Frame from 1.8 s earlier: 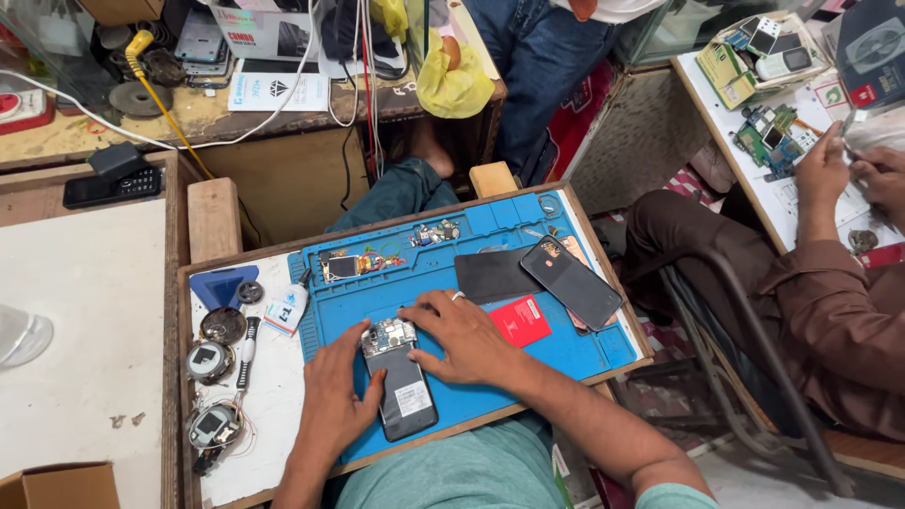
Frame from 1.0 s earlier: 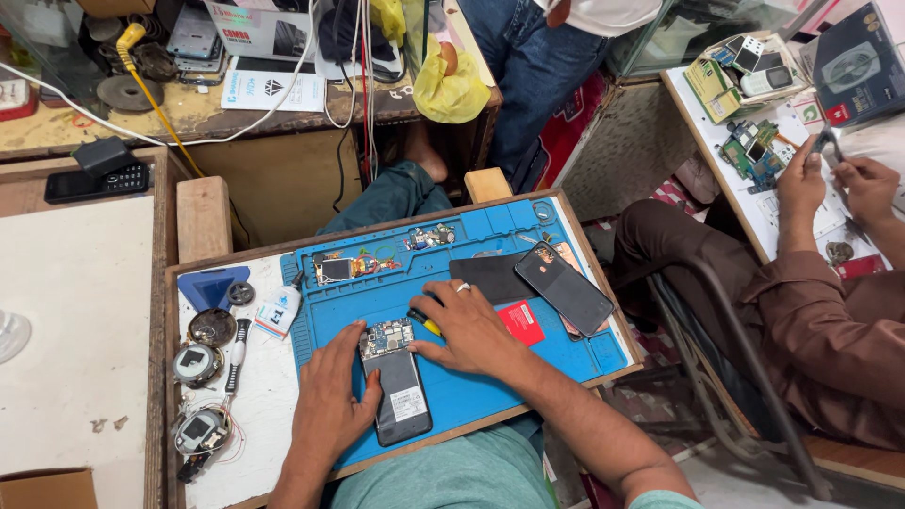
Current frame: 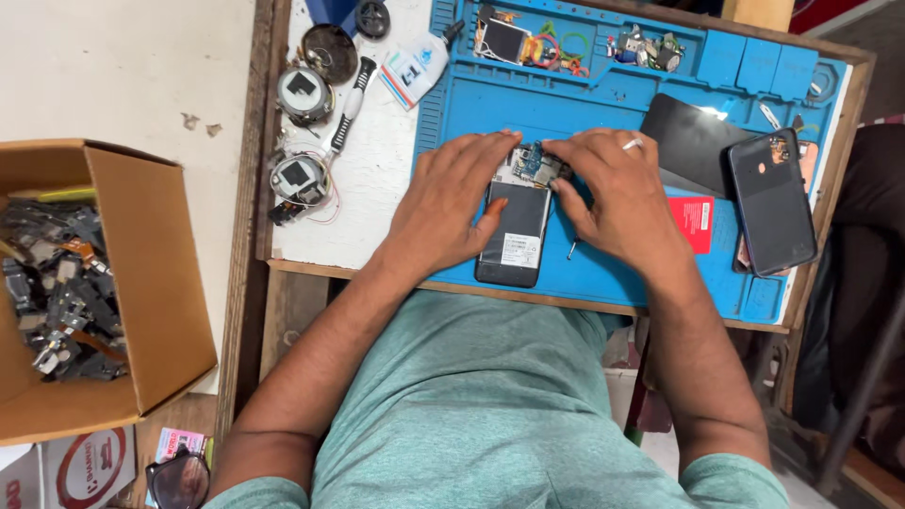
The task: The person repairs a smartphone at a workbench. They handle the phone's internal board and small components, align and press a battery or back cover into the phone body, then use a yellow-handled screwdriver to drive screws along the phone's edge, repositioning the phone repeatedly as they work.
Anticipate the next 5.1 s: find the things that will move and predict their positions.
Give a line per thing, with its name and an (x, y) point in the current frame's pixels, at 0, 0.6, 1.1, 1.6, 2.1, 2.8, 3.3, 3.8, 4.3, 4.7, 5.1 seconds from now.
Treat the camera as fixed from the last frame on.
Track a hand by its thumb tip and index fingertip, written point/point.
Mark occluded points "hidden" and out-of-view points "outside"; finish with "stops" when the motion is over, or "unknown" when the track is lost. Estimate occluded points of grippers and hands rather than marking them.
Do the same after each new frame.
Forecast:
blue phone circuit board: (532, 164) (538, 160) (556, 153) (536, 161) (521, 169) (513, 161) (509, 163) (507, 163) (507, 171) (521, 177) (523, 178)
left hand: (499, 205)/(513, 132) (504, 210)/(515, 135) (517, 210)/(541, 176) (521, 207)/(537, 189) (512, 202)/(518, 142) (503, 197)/(494, 131) (502, 198)/(491, 132) (500, 198)/(488, 133) (490, 179)/(489, 144) (495, 181)/(494, 147) (495, 185)/(502, 136)
right hand: (555, 187)/(547, 144) (555, 177)/(556, 143) (569, 166)/(582, 140) (556, 164)/(537, 133) (546, 166)/(526, 137) (541, 156)/(521, 136) (541, 158)/(518, 139) (539, 162)/(518, 141) (535, 172)/(514, 149) (527, 214)/(545, 161) (512, 317)/(515, 181)

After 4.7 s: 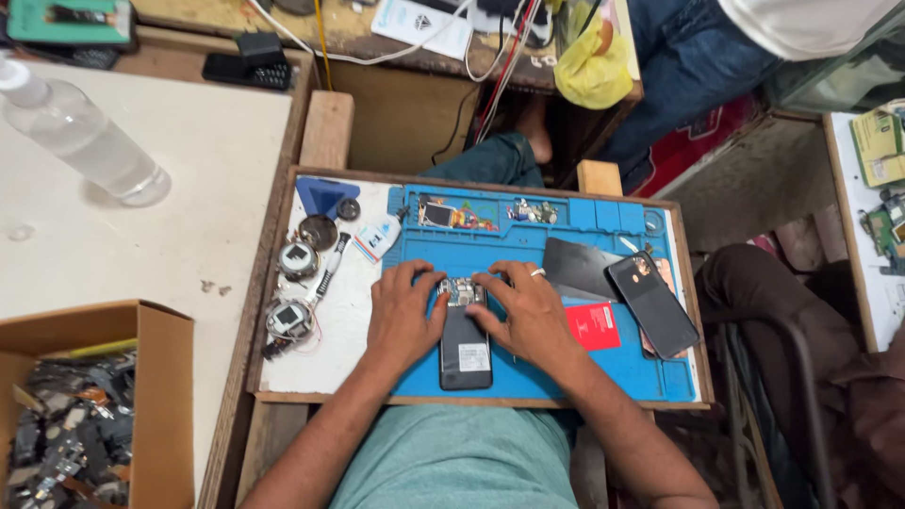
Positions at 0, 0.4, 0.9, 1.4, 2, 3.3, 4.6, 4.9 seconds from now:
opened black smartphone body with white label: (465, 335) (467, 337) (467, 342) (469, 341) (474, 321) (483, 341) (482, 323) (484, 329)
blue phone circuit board: (462, 293) (463, 292) (462, 296) (467, 296) (444, 292) (455, 313) (446, 298) (457, 306)
left hand: (445, 299)/(441, 274) (444, 300)/(445, 265) (455, 306)/(450, 273) (461, 303)/(464, 278) (447, 307)/(450, 262) (456, 335)/(471, 294) (447, 312)/(464, 279) (460, 325)/(473, 284)
right hand: (470, 318)/(477, 278) (472, 407)/(457, 294) (475, 398)/(473, 292) (478, 374)/(484, 287) (505, 314)/(500, 300) (512, 330)/(507, 319) (522, 309)/(522, 300) (519, 330)/(517, 311)

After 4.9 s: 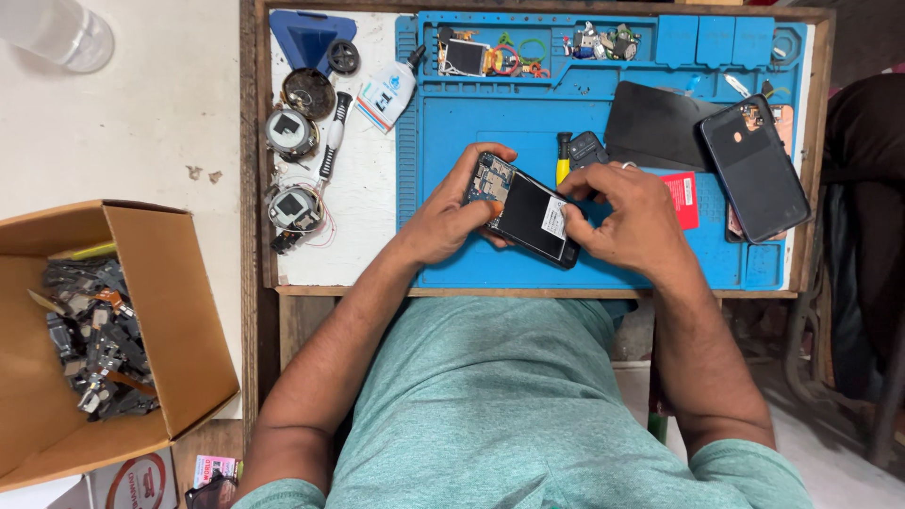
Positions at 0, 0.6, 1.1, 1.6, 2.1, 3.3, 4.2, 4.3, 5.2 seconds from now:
left hand: (494, 207)/(511, 154) (495, 223)/(515, 162) (493, 223)/(515, 164) (489, 221)/(511, 166) (492, 222)/(512, 165) (486, 197)/(513, 146) (475, 192)/(503, 145) (480, 197)/(506, 146) (488, 209)/(507, 160)
right hand: (567, 210)/(566, 187) (567, 209)/(562, 195) (557, 201)/(558, 196) (531, 187)/(530, 182) (522, 178)/(525, 172) (579, 181)/(577, 167) (573, 195)/(568, 184) (570, 199)/(568, 186) (531, 183)/(536, 182)

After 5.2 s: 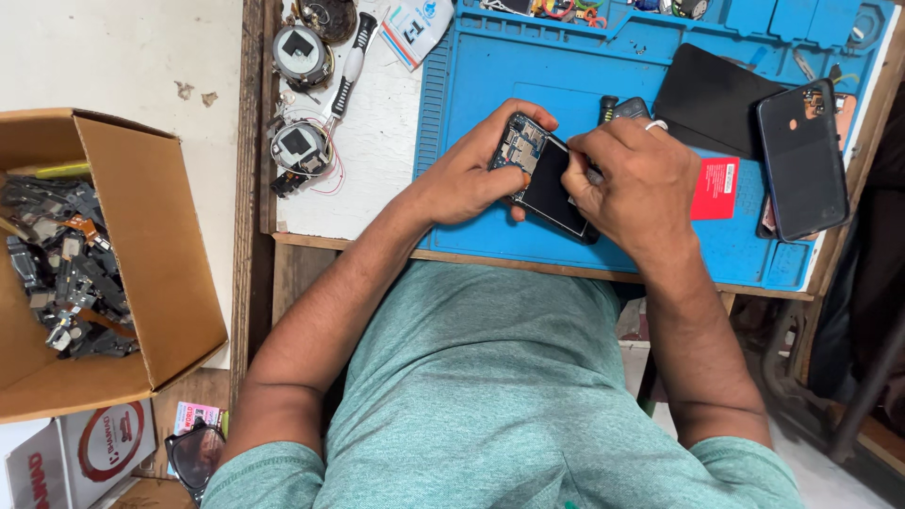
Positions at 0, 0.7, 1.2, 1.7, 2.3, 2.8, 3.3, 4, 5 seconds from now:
opened black smartphone body with white label: (547, 180) (544, 181) (549, 167) (528, 177) stops
blue phone circuit board: (519, 147) (515, 149) (503, 132) (497, 140) (511, 135) (509, 128) (514, 133) (516, 129) (513, 138)
left hand: (522, 178)/(550, 124) (512, 178)/(543, 128) (503, 150)/(535, 108) (494, 176)/(525, 100) (501, 162)/(543, 111) (502, 157)/(543, 106) (502, 164)/(547, 117) (508, 160)/(550, 113) (502, 168)/(545, 118)
right hand: (573, 154)/(579, 153) (593, 180)/(604, 178) (638, 154)/(640, 148) (595, 169)/(601, 139) (495, 237)/(545, 135) (505, 214)/(536, 130) (507, 219)/(541, 134) (508, 212)/(543, 130) (505, 212)/(537, 138)

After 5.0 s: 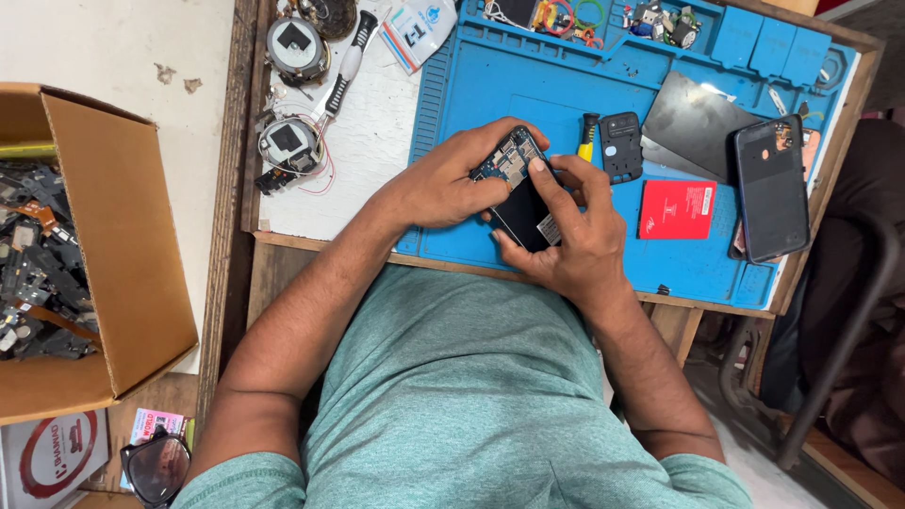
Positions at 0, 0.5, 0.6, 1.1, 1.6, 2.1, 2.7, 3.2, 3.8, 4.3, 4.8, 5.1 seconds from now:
opened black smartphone body with white label: (522, 192) (526, 189) (525, 189) (514, 164) (528, 184) (573, 197) (590, 197) (609, 202) (604, 200) (577, 187) (550, 188) (550, 185)
blue phone circuit board: (509, 160) (513, 155) (512, 155) (485, 127) (504, 146) (545, 160) (563, 161) (583, 165) (578, 163) (552, 149) (534, 150) (535, 148)
left hand: (498, 189)/(541, 143) (503, 185)/(546, 141) (500, 185)/(545, 142) (480, 158)/(514, 101) (500, 174)/(538, 123) (543, 187)/(579, 137) (564, 188)/(597, 140) (581, 190)/(618, 145) (577, 190)/(611, 143) (557, 165)/(578, 142) (538, 164)/(548, 155) (537, 164)/(546, 156)
right hand: (496, 231)/(534, 163) (497, 232)/(547, 156) (495, 232)/(544, 157) (570, 380)/(568, 337) (639, 306)/(610, 300) (677, 296)/(639, 297) (672, 301)/(639, 297) (684, 308)/(655, 300) (703, 304)/(709, 293) (571, 258)/(619, 169) (528, 240)/(560, 154) (531, 236)/(558, 154)

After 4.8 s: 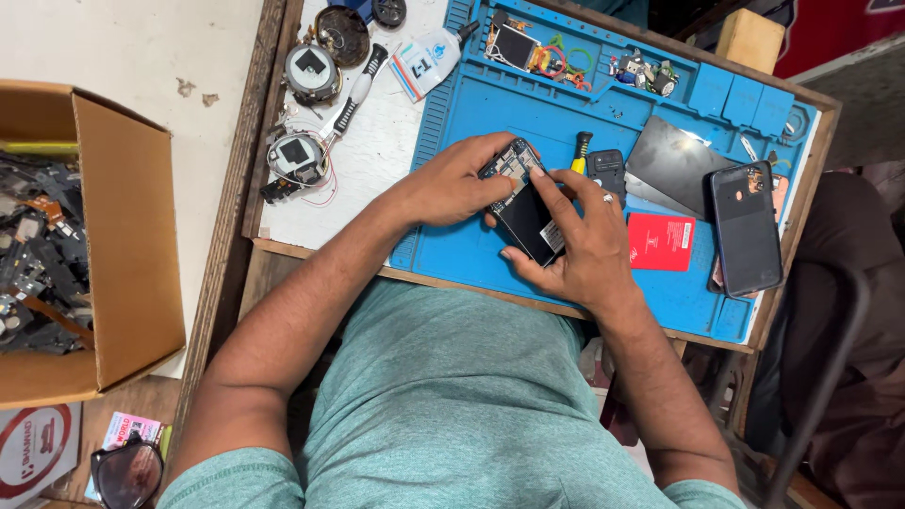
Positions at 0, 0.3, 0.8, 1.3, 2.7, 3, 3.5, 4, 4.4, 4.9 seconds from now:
opened black smartphone body with white label: (525, 205) (525, 202) (530, 209) (518, 226) (527, 229) (526, 230) (526, 230) (528, 234) (526, 232) (516, 236)
blue phone circuit board: (511, 168) (511, 166) (512, 174) (511, 181) (533, 184) (534, 184) (533, 184) (537, 189) (537, 186) hidden
small black plastic camera and board cover: (607, 175) (607, 175) (607, 175) (600, 182) (707, 178) (696, 180) (611, 168) (631, 174) (623, 174) (529, 196)
left hand: (514, 181)/(525, 175) (513, 180)/(522, 175) (513, 190)/(525, 177) (517, 191)/(526, 198) (517, 220)/(541, 168) (506, 216)/(540, 170) (511, 203)/(539, 167) (522, 208)/(547, 176) (503, 203)/(541, 170) (498, 219)/(535, 172)
right hand: (504, 255)/(534, 172) (506, 250)/(532, 172) (511, 259)/(547, 184) (586, 215)/(625, 176) (749, 198)/(716, 172) (732, 199)/(696, 173) (646, 181)/(624, 153) (674, 192)/(638, 160) (639, 196)/(644, 155) (535, 217)/(533, 188)

